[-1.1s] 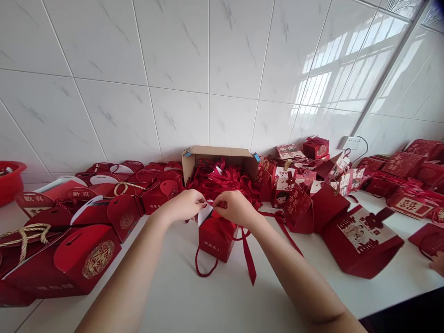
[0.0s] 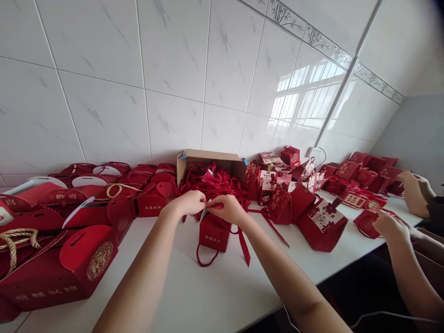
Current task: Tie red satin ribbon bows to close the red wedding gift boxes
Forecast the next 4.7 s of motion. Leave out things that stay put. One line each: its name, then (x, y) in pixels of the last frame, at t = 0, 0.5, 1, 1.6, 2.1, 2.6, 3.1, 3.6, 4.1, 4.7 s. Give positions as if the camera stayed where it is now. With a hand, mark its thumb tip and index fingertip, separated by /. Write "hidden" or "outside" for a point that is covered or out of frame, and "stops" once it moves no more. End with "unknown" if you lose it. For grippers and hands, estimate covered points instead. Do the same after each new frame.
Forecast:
small red gift box with cord handle: (214, 231) (217, 230) (221, 229) (220, 228) (218, 226) (220, 225) (222, 220) (232, 214) stops
red satin ribbon: (210, 207) (211, 208) (218, 209) (206, 210) (210, 211) (221, 208) (222, 207) (229, 198) stops
left hand: (204, 209)/(203, 212) (195, 220)/(190, 219) (213, 208)/(208, 206) (186, 215)/(175, 217) (169, 219)/(165, 215) (189, 210)/(175, 215) (198, 184)/(195, 199) (205, 169)/(214, 175) (218, 178)/(222, 168) (225, 176)/(220, 164)
right hand: (211, 210)/(205, 209) (219, 205)/(216, 207) (224, 216)/(228, 209) (234, 227)/(242, 219) (247, 207)/(248, 212) (250, 186)/(250, 191) (254, 168)/(253, 172) (267, 161)/(252, 164) (252, 171)/(252, 165) (243, 178)/(243, 173)

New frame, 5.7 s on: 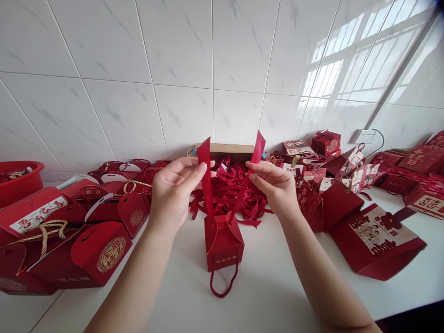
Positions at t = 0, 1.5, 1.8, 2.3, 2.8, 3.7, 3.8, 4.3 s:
red satin ribbon: (226, 213) (223, 214) (223, 213) (231, 179) (233, 193) (231, 186) stops
left hand: (208, 165)/(205, 163) (200, 163)/(195, 159) (205, 165)/(201, 161) (231, 182)/(227, 179) (234, 185)/(223, 183) (233, 189)/(223, 191) (233, 190)/(223, 191) (233, 194)/(223, 193)
right hand: (250, 177)/(251, 167) (250, 179)/(247, 171) (250, 178)/(244, 172) (239, 185)/(239, 170) (232, 192)/(234, 199) (234, 185)/(228, 198) (234, 186)/(226, 194) (235, 187)/(227, 194)

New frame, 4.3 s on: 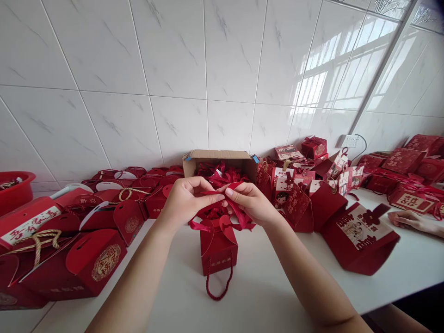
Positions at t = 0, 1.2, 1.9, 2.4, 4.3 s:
red satin ribbon: (225, 191) (220, 196) (218, 223) (218, 231) (218, 231)
left hand: (225, 197)/(216, 197) (215, 186)/(220, 186) (169, 221)/(162, 227) (162, 243)/(154, 250) unknown
right hand: (227, 191)/(220, 197) (227, 201)/(217, 204) (268, 211)/(265, 222) (270, 222)/(266, 224) (229, 229)/(240, 242)

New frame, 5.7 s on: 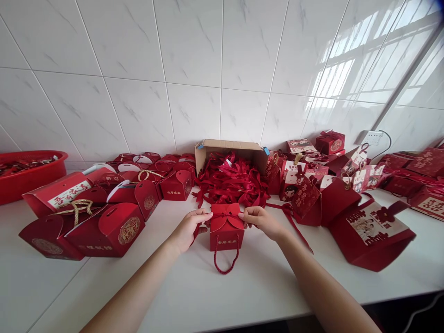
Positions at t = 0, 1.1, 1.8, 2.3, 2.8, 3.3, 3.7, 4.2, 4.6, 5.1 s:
small red gift box with cord handle: (226, 228) (228, 230) (232, 237) stops
red satin ribbon: (226, 214) (228, 215) (237, 215) (239, 210) (240, 211) (237, 212) (240, 216) (233, 215) (231, 220) (232, 220)
left hand: (214, 214)/(210, 222) (214, 217)/(205, 225) (218, 223)/(212, 222) (235, 209)/(232, 207) (241, 205)/(236, 207) (237, 205)/(233, 207) (241, 208)/(236, 210) (230, 204)/(228, 199) (222, 217)/(221, 214) (219, 220)/(217, 217)
right hand: (239, 214)/(247, 225) (248, 213)/(248, 222) (248, 209)/(241, 210) (242, 211)/(236, 207) (240, 211)/(237, 207) (237, 215)/(235, 206) (237, 219)/(235, 215) (236, 209)/(235, 213) (237, 221)/(241, 222) (235, 215)/(235, 215)

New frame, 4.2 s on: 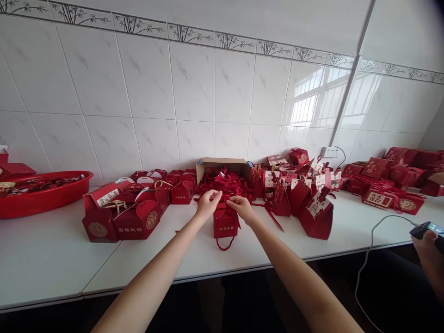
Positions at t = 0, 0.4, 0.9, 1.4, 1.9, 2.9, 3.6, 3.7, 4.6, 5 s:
left hand: (223, 194)/(221, 193) (218, 207)/(217, 206) (216, 207)/(215, 207) (224, 195)/(226, 197) (227, 188)/(222, 192) (227, 206)/(222, 204) (222, 202)/(218, 201) (221, 201)/(218, 198) (219, 207)/(220, 208) (219, 209)/(222, 209)
right hand: (227, 198)/(226, 202) (227, 201)/(230, 205) (226, 203)/(227, 205) (223, 206)/(226, 209) (225, 200)/(230, 211) (227, 203)/(227, 205) (222, 202)/(223, 210) (223, 201)/(222, 208) (232, 210)/(229, 211) (222, 201)/(223, 202)

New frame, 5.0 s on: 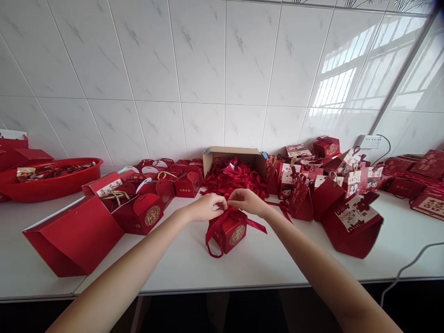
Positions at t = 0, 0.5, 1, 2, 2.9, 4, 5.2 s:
left hand: (224, 211)/(227, 212) (220, 212)/(228, 213) (223, 214)/(222, 214) (223, 216)/(222, 215) (226, 214)/(218, 214) (235, 214)/(225, 216) (233, 208)/(220, 214)
right hand: (228, 202)/(229, 202) (235, 213)/(220, 218) (238, 216)/(226, 227) (236, 217)/(225, 227) (233, 219)/(226, 229) (234, 213)/(230, 223) (237, 205)/(242, 204)

